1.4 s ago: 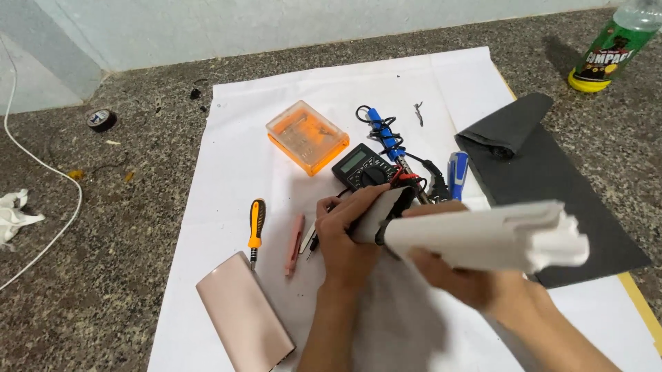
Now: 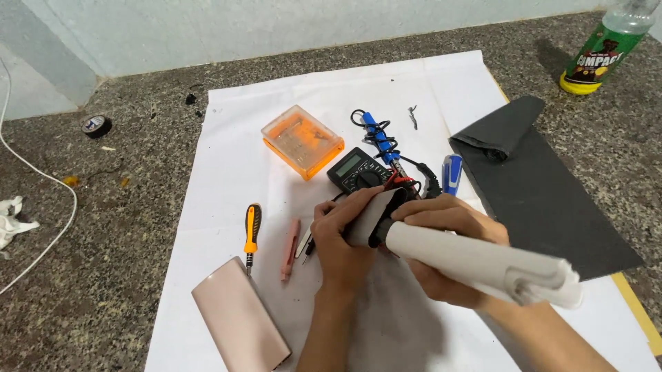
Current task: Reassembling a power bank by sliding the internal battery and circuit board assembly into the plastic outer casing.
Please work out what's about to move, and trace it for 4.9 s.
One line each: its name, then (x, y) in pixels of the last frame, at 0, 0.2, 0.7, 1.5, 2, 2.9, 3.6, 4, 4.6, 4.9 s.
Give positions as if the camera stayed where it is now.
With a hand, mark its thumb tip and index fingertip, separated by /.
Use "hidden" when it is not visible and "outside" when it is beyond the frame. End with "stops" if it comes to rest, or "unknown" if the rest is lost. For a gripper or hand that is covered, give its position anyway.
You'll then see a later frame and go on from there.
white plastic power bank housing: (481, 263) (485, 257) (487, 243) (485, 210) (490, 196) (474, 232) (485, 223) (479, 244) (487, 214) (487, 212)
right hand: (409, 255)/(412, 223) (411, 254)/(412, 223) (419, 260)/(415, 217) (422, 232)/(420, 202) (427, 213)/(426, 189) (410, 248)/(407, 215) (421, 229)/(419, 196) (420, 248)/(417, 208) (422, 232)/(419, 199) (420, 235)/(418, 199)

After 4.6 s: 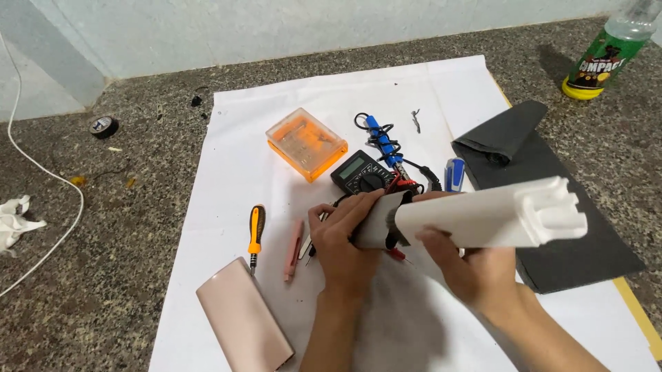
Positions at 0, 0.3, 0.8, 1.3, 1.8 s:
white plastic power bank housing: (490, 217) (491, 215) (487, 231) (491, 219) (479, 257)
left hand: (372, 228)/(381, 191) (380, 225)/(382, 190) (399, 233)/(383, 192) (396, 228)/(384, 193) (383, 225)/(384, 190)
right hand: (425, 234)/(423, 202) (423, 237)/(421, 201) (424, 244)/(419, 210) (431, 231)/(425, 199) (417, 257)/(405, 216)

